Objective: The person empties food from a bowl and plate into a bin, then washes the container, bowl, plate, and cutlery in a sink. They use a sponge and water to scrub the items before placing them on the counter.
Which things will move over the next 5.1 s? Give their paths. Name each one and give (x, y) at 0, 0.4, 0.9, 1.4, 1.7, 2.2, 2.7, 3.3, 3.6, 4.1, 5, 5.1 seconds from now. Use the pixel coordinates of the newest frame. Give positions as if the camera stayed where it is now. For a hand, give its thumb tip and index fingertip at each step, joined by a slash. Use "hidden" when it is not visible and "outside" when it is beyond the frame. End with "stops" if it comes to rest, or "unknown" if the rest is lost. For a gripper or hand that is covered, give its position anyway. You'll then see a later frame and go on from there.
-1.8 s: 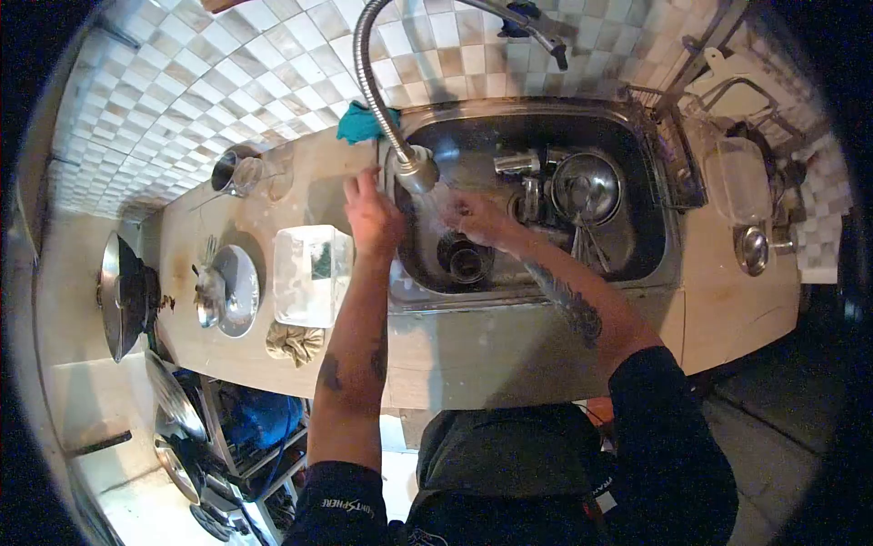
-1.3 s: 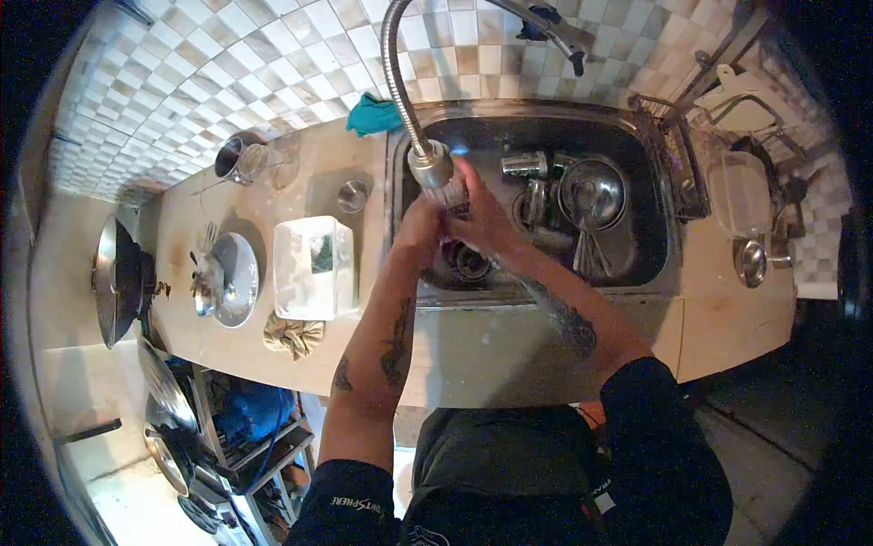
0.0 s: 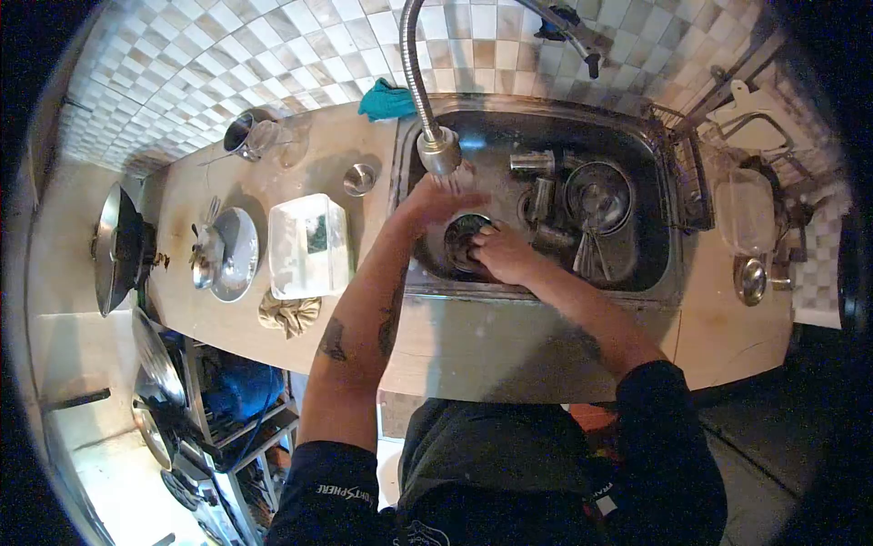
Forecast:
shallow steel bowl: hidden hidden (475, 246) (458, 204) (452, 207) (401, 168) (339, 133) (339, 133) hidden hidden hidden hidden
shallow steel bowl: hidden hidden hidden (488, 248) (488, 248) (492, 245) (437, 197) (388, 163) (342, 132) (341, 130) hidden hidden
shallow steel bowl: hidden hidden hidden hidden hidden hidden (500, 240) (501, 246) (446, 202) (469, 220) (345, 130) (345, 130)
small steel cup: (450, 188) (357, 180) (357, 178) hidden hidden hidden hidden hidden hidden hidden hidden hidden
small steel cup: (473, 246) (457, 229) (466, 192) (360, 174) stops
left hand: (478, 204)/(472, 178) (365, 178)/(352, 143) (462, 178)/(462, 174) (362, 157)/(355, 138) (434, 195)/(432, 170) (408, 168)/(405, 145) (378, 151)/(357, 131) (375, 160)/(378, 144) (327, 133)/(297, 128) (441, 210)/(453, 196) (333, 254)/(329, 222) (335, 255)/(331, 226)
right hand: (484, 270)/(484, 257) (456, 225)/(463, 228) (469, 193)/(481, 184) (469, 211)/(462, 196) (457, 192)/(455, 179) (511, 228)/(507, 214) (459, 177)/(461, 168) (506, 223)/(498, 213) (464, 191)/(455, 172) (485, 241)/(477, 215) (345, 248)/(337, 241) (286, 266)/(277, 257)

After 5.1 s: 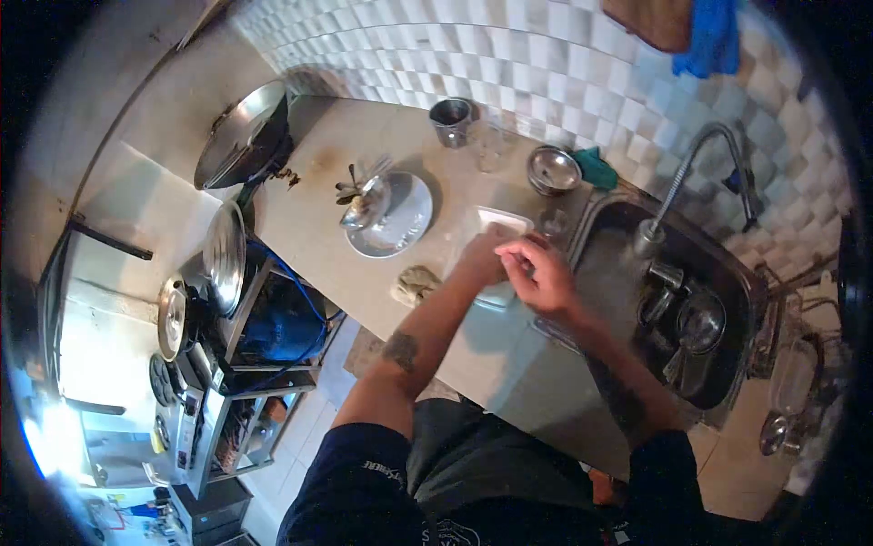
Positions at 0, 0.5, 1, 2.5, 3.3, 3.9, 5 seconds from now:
bunch of spoons and forks: (355, 186) (355, 186) (361, 194) (438, 200) outside (647, 349) (592, 280)
left hand: (509, 272)/(516, 246) (361, 240)/(368, 237) (338, 252)/(339, 252) (359, 197)/(374, 191) (650, 525)/(666, 525) (636, 310)/(631, 301) (608, 288)/(600, 287)
right hand: (508, 263)/(503, 251) (368, 160)/(358, 154) (356, 182)/(343, 193) (467, 220)/(465, 213) outside (650, 378)/(637, 370) (618, 295)/(622, 291)

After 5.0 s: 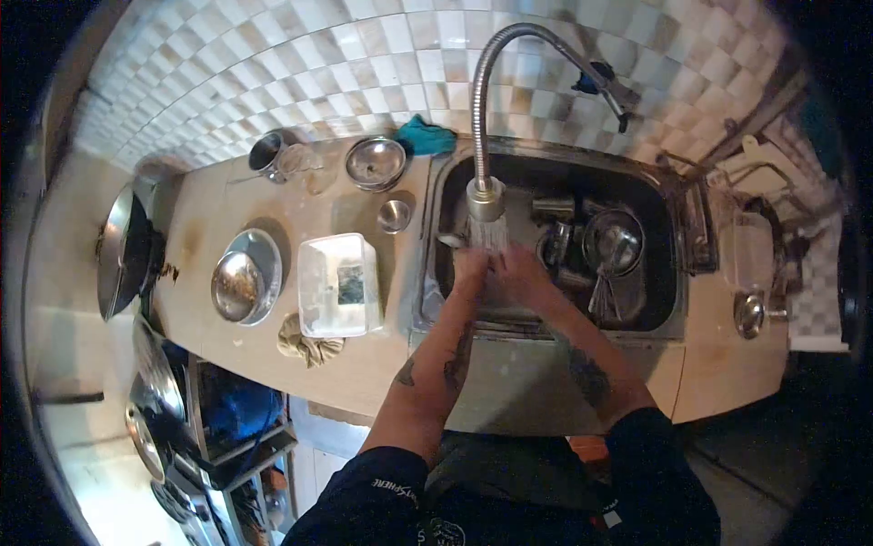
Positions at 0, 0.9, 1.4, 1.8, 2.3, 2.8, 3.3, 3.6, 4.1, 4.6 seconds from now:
bunch of spoons and forks: (471, 250) (480, 248) (508, 237) (646, 125) (556, 244) (546, 280) (521, 296) (536, 302) (584, 291) (548, 293)
yellow and green sponge: (351, 284) (351, 284) (349, 277) (347, 271) (416, 259) (506, 274) (461, 259) (442, 261) (450, 247) (458, 242)
left hand: (491, 250)/(483, 252) (487, 235)/(475, 232) (385, 238)/(387, 235) (363, 286)/(349, 266) (413, 252)/(406, 225) (483, 253)/(499, 255) (491, 257)/(481, 248) (455, 250)/(442, 245) (457, 237)/(448, 233) (469, 237)/(452, 234)
right hand: (495, 260)/(499, 253) (486, 261)/(493, 261) (504, 243)/(507, 253) (622, 129)/(634, 143) (566, 239)/(548, 258) (539, 288)/(536, 288) (528, 296)/(522, 308) (531, 319)/(536, 317) (567, 297)/(564, 311) (533, 304)/(529, 299)

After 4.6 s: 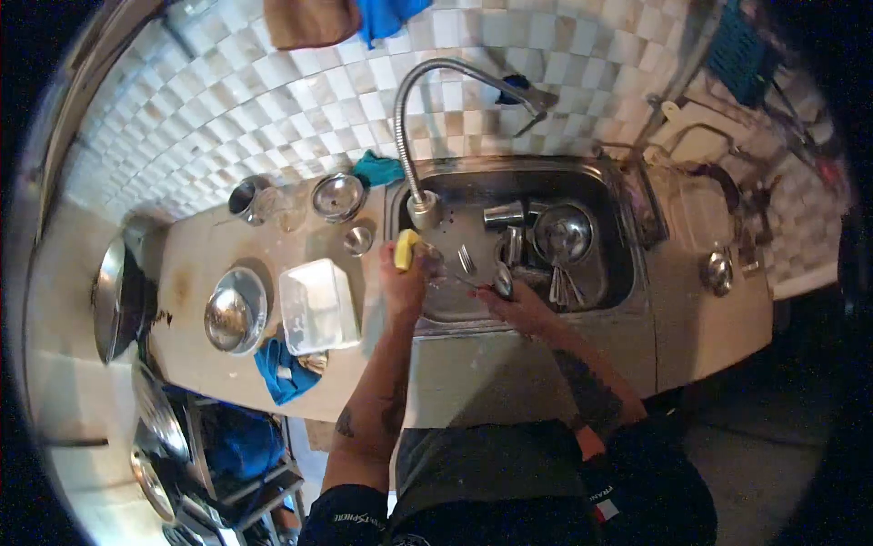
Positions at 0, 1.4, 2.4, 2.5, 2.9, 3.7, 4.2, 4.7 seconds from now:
bunch of spoons and forks: (496, 284) (499, 319) (550, 294) (550, 294) (513, 298) (529, 295) (483, 305) (484, 288)
yellow and green sponge: (405, 248) (433, 274) (489, 269) (499, 269) (474, 275) (441, 281) (446, 282) (303, 307)
left hand: (417, 245)/(403, 245) (437, 252)/(440, 247) (494, 261)/(489, 262) (493, 255)/(493, 258) (470, 263)/(472, 265) (423, 261)/(445, 267) (429, 263)/(446, 269) (313, 309)/(300, 294)
right hand: (482, 294)/(482, 293) (473, 313)/(460, 322) (536, 293)/(532, 301) (537, 292)/(531, 301) (495, 310)/(495, 313) (514, 299)/(526, 308) (473, 307)/(476, 306) (481, 308)/(483, 299)

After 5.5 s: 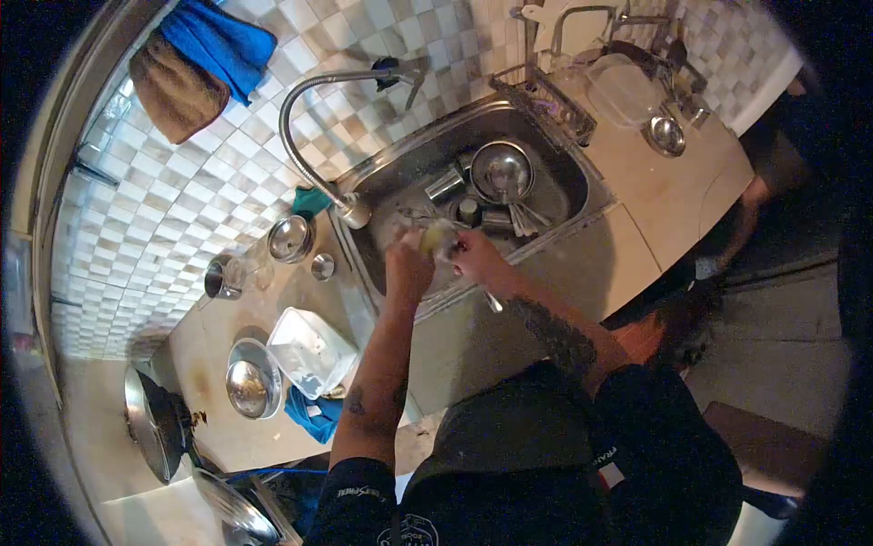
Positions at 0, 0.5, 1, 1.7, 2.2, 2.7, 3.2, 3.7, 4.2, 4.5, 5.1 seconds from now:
bunch of spoons and forks: (461, 259) (448, 247) (449, 248) (459, 267) (447, 272) (485, 247) (461, 212) (450, 256) (416, 253) (404, 265) (433, 253)
yellow and green sponge: (434, 242) (424, 244) (428, 260) (412, 271) (406, 255) (451, 253) (469, 310) (446, 231) (294, 342) (328, 315) (418, 246)
left hand: (423, 242)/(422, 231) (410, 250)/(409, 236) (424, 257)/(410, 244) (408, 263)/(402, 251) (397, 248)/(396, 248) (447, 267)/(444, 250) (460, 297)/(466, 283) (432, 235)/(427, 231) (307, 345)/(290, 346) (324, 349)/(315, 337) (427, 239)/(415, 223)
right hand: (442, 258)/(441, 256) (456, 258)/(454, 240) (450, 262)/(452, 248) (454, 292)/(467, 280) (443, 291)/(453, 279) (470, 256)/(471, 256) (451, 209)/(463, 200) (444, 252)/(448, 270) (429, 264)/(431, 269) (419, 275)/(420, 275) (436, 269)/(432, 264)

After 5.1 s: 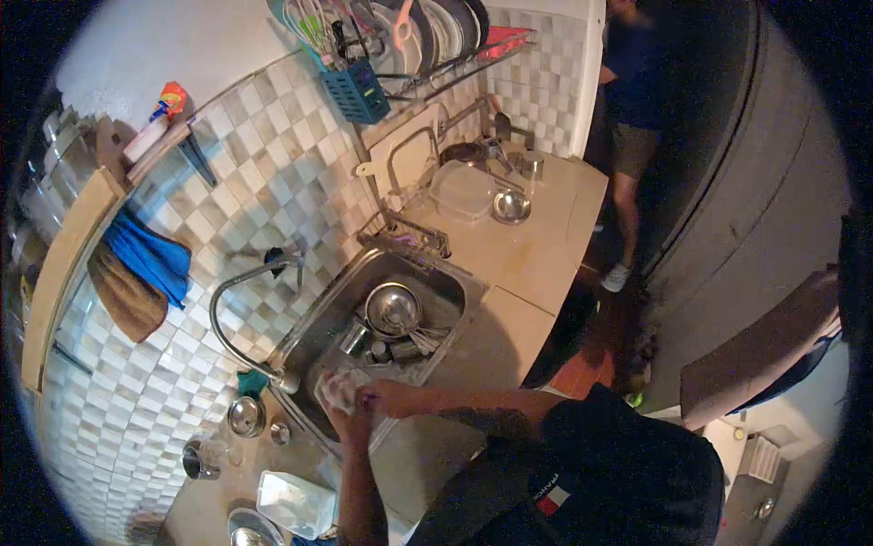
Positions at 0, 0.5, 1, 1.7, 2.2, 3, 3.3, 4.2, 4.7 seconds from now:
bunch of spoons and forks: (355, 393) (351, 389) (353, 402) (389, 391) (385, 389) (380, 386) (380, 386) (380, 386) hidden
yellow and green sponge: (340, 390) (336, 383) (306, 423) (346, 387) (326, 433) (300, 497) (321, 503) (321, 406) (365, 403)
small steel cup: (280, 433) (280, 433) (280, 433) (280, 433) (280, 433) (279, 432) (291, 428) (339, 410) (370, 395)
left hand: (343, 383)/(331, 375) (314, 385)/(336, 372) (312, 404)/(318, 409) (357, 383)/(355, 377) (400, 387)/(393, 381) (313, 500)/(301, 493) (327, 509)/(316, 502) (328, 401)/(331, 394) (373, 391)/(366, 379)
right hand: (361, 403)/(357, 401) (361, 399)/(363, 396) (377, 411)/(378, 403) (410, 402)/(418, 397) (389, 384)/(382, 375) (294, 439)/(295, 435) (292, 455)/(294, 450) (340, 418)/(337, 407) (368, 381)/(368, 377)

